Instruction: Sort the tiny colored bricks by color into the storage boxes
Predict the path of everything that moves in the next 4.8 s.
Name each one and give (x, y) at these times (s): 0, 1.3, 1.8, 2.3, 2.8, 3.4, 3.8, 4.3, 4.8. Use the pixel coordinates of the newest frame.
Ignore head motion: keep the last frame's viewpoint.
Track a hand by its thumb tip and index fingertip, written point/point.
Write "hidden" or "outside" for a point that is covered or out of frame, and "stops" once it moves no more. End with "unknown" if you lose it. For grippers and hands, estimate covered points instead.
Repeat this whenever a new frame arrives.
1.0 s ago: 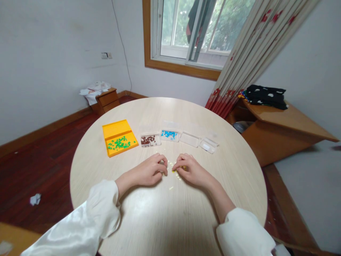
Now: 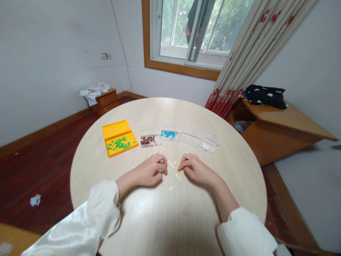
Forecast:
left hand: (159, 174)/(167, 177) (159, 168)/(165, 172) (158, 167)/(165, 171) (158, 168)/(165, 172) (158, 168)/(164, 172) (157, 165)/(163, 170) (149, 154)/(152, 158) (149, 158)/(158, 155) (153, 156)/(156, 162)
right hand: (184, 168)/(177, 174) (190, 167)/(179, 171) (192, 166)/(181, 170) (192, 167)/(182, 170) (188, 168)/(180, 171) (185, 165)/(176, 165) (185, 164)/(177, 165) (180, 161)/(171, 158) (166, 156)/(164, 149)

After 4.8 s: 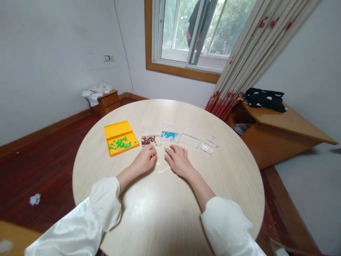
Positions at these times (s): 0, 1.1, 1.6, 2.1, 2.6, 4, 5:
left hand: (154, 155)/(156, 161) (169, 176)/(173, 170) (163, 167)/(163, 170) (165, 173)/(170, 172) (156, 169)/(160, 155) (145, 144)/(146, 144) (154, 150)/(155, 149)
right hand: (166, 156)/(164, 150) (183, 163)/(173, 166) (187, 163)/(178, 167) (178, 170)/(175, 171) (182, 174)/(177, 169) (188, 153)/(186, 143) (207, 153)/(202, 150)

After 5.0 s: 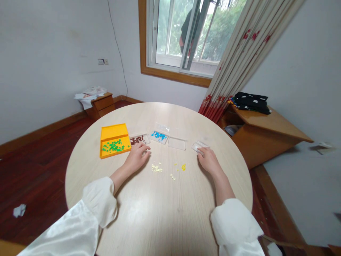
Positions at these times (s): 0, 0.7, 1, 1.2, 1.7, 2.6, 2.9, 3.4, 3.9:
bunch of tiny cream bricks: (157, 168) (157, 168) (157, 168) (157, 168) (158, 168) (158, 167) (152, 157) (147, 153) (148, 153)
left hand: (149, 152)/(150, 151) (163, 173)/(162, 164) (159, 182)/(165, 164) (156, 173)/(161, 164) (161, 172)/(164, 163) (158, 166)/(160, 170) (155, 157)/(156, 160) (153, 153)/(153, 153) (153, 154)/(153, 153)
right hand: (200, 153)/(196, 151) (177, 173)/(173, 163) (178, 168)/(175, 166) (176, 170)/(172, 169) (186, 170)/(181, 167) (189, 169)/(183, 169) (189, 167)/(183, 169) stops

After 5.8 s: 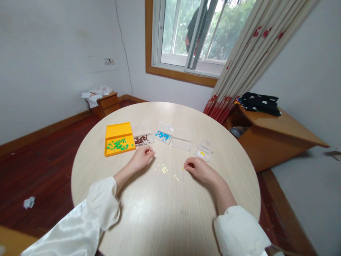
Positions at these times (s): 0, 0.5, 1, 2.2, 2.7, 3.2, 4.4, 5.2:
bunch of tiny cream bricks: (150, 153) hidden hidden (152, 160) (152, 155) hidden (152, 158) (160, 166)
left hand: (155, 153)/(152, 156) (160, 175)/(161, 165) (158, 168)/(153, 168) (157, 158)/(154, 154) (158, 157)/(154, 158) (157, 166)/(160, 166) (156, 155)/(153, 153) (160, 166)/(162, 166)
right hand: (188, 168)/(185, 170) (199, 153)/(196, 155) (191, 165)/(189, 162) (189, 161)/(187, 164) (204, 150)/(201, 149) (185, 171)/(181, 169) (207, 150)/(204, 150) (181, 175)/(178, 172)

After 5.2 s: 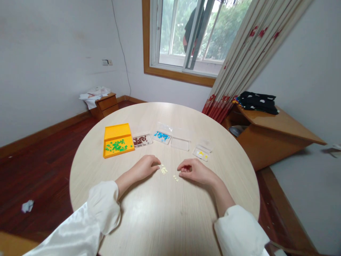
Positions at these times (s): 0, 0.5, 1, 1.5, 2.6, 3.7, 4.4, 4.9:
shallow clear plastic box: (181, 144) (181, 144) (181, 144) (181, 144) (179, 144) (149, 161) (142, 156) (142, 156)
bunch of tiny cream bricks: (159, 166) (156, 159) (156, 161) (159, 164) (149, 160) (147, 153) (153, 154) (152, 155)
left hand: (159, 167)/(161, 167) (158, 159)/(157, 161) (156, 157)/(161, 157) (158, 158)/(165, 160) (152, 153)/(148, 154) (148, 151)/(153, 150) (153, 155)/(156, 154) (157, 158)/(158, 160)
right hand: (180, 175)/(177, 172) (177, 177)/(173, 179) (180, 173)/(174, 175) (166, 161)/(163, 160) (184, 154)/(184, 148) (159, 164)/(157, 166) (164, 169)/(163, 168) (167, 170)/(163, 172)

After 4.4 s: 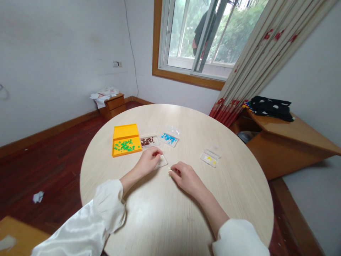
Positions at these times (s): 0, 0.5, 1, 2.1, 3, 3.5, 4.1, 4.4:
left hand: (160, 157)/(164, 156) (164, 161)/(165, 163) (167, 174)/(167, 175) (167, 173)/(167, 177) (155, 153)/(157, 155) (173, 172)/(173, 170) (171, 166)/(172, 166) (163, 158)/(164, 160)
right hand: (171, 172)/(170, 171) (174, 174)/(169, 175) (176, 174)/(172, 175) (175, 172)/(171, 174) (176, 170)/(172, 172) (171, 163)/(175, 163) (170, 165)/(172, 164) (171, 163)/(170, 162)

